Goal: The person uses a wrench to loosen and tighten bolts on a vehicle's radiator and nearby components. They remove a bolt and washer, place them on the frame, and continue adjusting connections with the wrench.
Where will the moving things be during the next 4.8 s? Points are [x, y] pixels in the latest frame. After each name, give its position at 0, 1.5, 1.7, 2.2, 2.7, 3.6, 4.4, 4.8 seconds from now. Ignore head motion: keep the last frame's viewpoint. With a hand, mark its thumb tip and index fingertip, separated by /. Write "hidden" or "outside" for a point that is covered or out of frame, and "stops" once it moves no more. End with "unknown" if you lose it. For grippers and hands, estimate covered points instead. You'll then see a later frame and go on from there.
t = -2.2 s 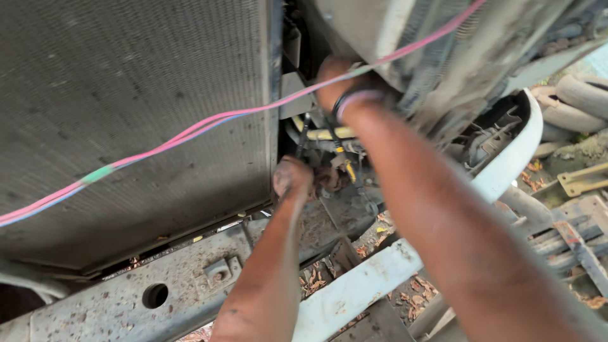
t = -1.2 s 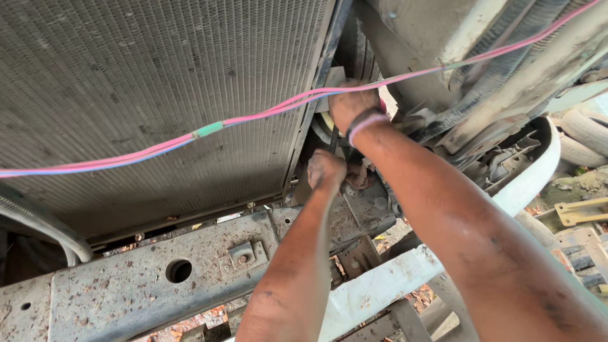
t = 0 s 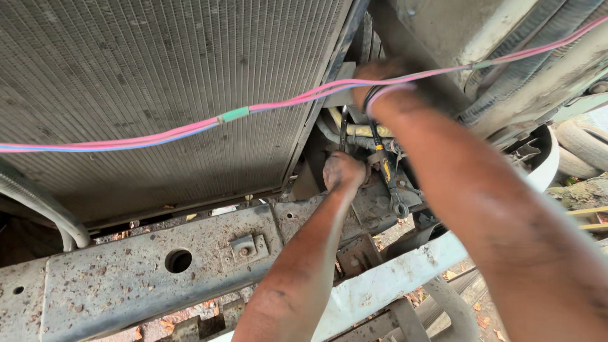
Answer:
left hand: [355, 156]/[343, 160] [353, 161]/[342, 161] [338, 155]/[327, 153] [340, 160]/[327, 158] [361, 164]/[348, 164] [335, 161]/[322, 158] [337, 153]/[327, 152] [337, 159]/[326, 157]
right hand: [363, 86]/[367, 83] [351, 88]/[356, 84] [365, 105]/[366, 99] [391, 97]/[395, 97] [360, 88]/[367, 81] [399, 97]/[401, 96] [378, 107]/[380, 102] [396, 99]/[399, 97]

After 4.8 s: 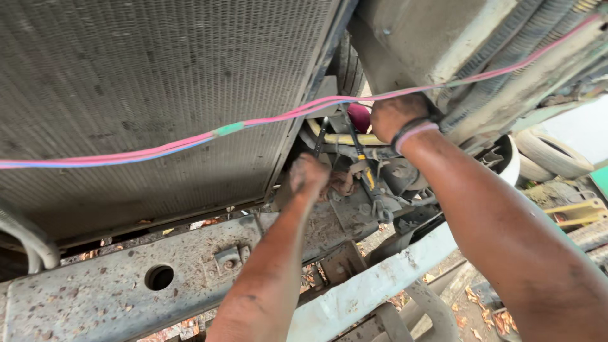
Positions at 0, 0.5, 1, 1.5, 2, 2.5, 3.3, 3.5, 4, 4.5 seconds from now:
open-end wrench: [367, 106] [373, 109] [380, 112] hidden hidden hidden hidden [371, 108] hidden hidden
left hand: [323, 170]/[311, 168] [341, 174]/[332, 175] [319, 163]/[308, 164] [342, 176]/[329, 176] [324, 164]/[314, 166] [327, 175]/[317, 172] [317, 164]/[308, 164] [308, 165]/[297, 163] [345, 178]/[329, 176] [312, 159]/[289, 151]
right hand: [377, 112]/[380, 109] [346, 100]/[353, 95] [385, 117]/[390, 104] [364, 108]/[371, 107] [354, 118]/[357, 115] [374, 105]/[379, 106] [363, 116]/[365, 110] [382, 116]/[384, 112] [354, 106]/[360, 102] [377, 117]/[379, 115]

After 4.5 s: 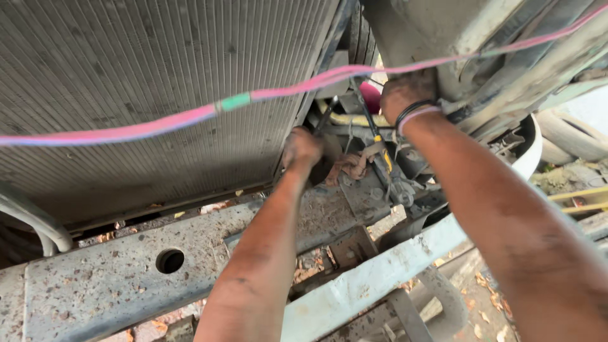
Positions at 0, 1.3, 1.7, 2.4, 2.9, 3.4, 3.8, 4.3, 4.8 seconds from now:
long ring wrench: [321, 122] [322, 120] [324, 119] [320, 119] [318, 114] [322, 112] [315, 110] [322, 113] [322, 113]
open-end wrench: hidden [379, 83] [378, 126] [375, 216] stops
left hand: [321, 139]/[297, 131] [321, 145]/[304, 136] [320, 142]/[297, 127] [316, 139]/[307, 131] [310, 139]/[299, 132] [312, 134]/[306, 130] [300, 130]/[294, 137] [314, 125]/[312, 130] [308, 132]/[306, 127]
right hand: [391, 94]/[393, 92] [390, 98]/[394, 96] [408, 140]/[408, 137] [399, 229]/[397, 221] stops

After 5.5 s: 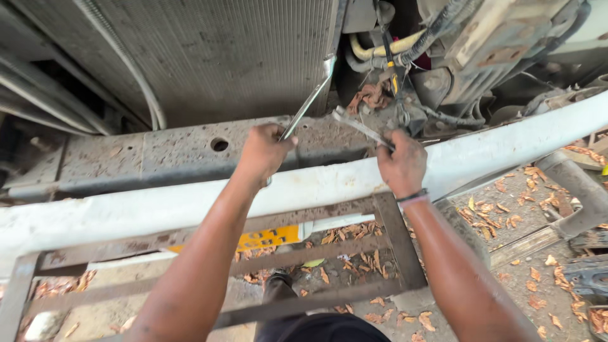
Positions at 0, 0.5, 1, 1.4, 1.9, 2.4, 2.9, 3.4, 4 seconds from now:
long ring wrench: [297, 117] [328, 144] [294, 120] [188, 137] [199, 139] [193, 143] stops
open-end wrench: [367, 131] [335, 134] [310, 113] [218, 130] [217, 140] stops
left hand: [297, 138]/[291, 142] [327, 165]/[333, 173] [291, 138]/[289, 142] [177, 151]/[177, 149] [189, 158]/[185, 159] [195, 150]/[182, 153] [188, 145]/[181, 148] [352, 81]/[357, 77] [366, 81]/[369, 80]
right hand: [384, 143]/[388, 138] [338, 145]/[336, 159] [306, 121]/[307, 131] [230, 145]/[224, 126] [225, 163]/[218, 148] [158, 279]/[197, 279] [230, 251]/[241, 244] [381, 20]/[388, 24] [393, 25]/[398, 26]

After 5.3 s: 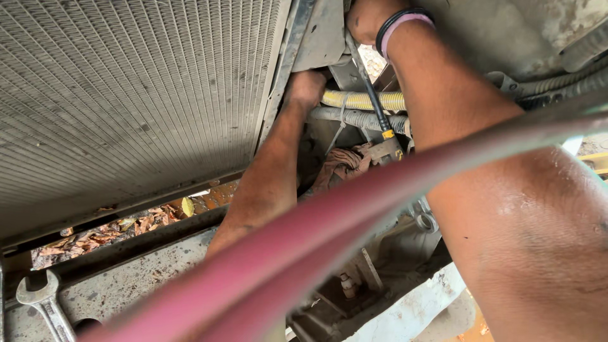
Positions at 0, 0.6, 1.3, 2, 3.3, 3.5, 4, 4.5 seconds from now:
left hand: [317, 86]/[314, 88] [311, 89]/[309, 93] [309, 85]/[307, 86] [308, 88]/[307, 89] [312, 84]/[309, 77] [312, 82]/[309, 76] [313, 84]/[310, 82] [305, 95]/[302, 97]
right hand: [360, 23]/[361, 19] [355, 15]/[357, 13] [357, 21]/[357, 24] [354, 22]/[357, 24] [349, 8]/[352, 10] [351, 17]/[353, 14] [353, 18]/[355, 21] [350, 22]/[352, 24]

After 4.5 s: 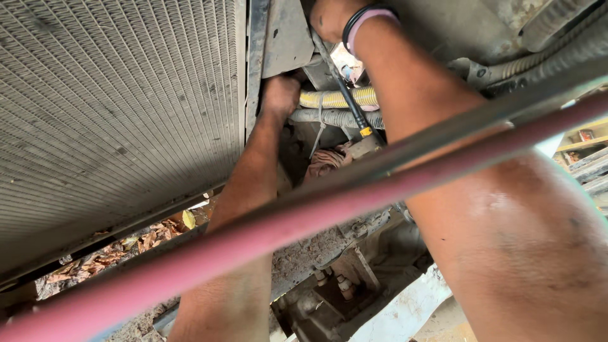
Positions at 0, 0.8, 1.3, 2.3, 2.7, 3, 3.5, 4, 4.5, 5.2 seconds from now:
round rubber mount washer: hidden hidden hidden hidden hidden [312, 0] [336, 20] [394, 255] [377, 249] [381, 253]
left hand: [291, 94]/[288, 96] [291, 87]/[288, 92] [290, 97]/[288, 101] [289, 94]/[287, 94] [304, 74]/[293, 66] [299, 76]/[290, 66] [292, 79]/[285, 76] [307, 127]/[301, 123] outside outside
right hand: [325, 17]/[328, 17] [318, 12]/[323, 14] [318, 16]/[324, 9] [325, 18]/[328, 16] [326, 20]/[327, 27] [326, 13]/[327, 5] [326, 39]/outside [382, 264]/[396, 226] [369, 256]/[391, 231] [375, 257]/[385, 227]

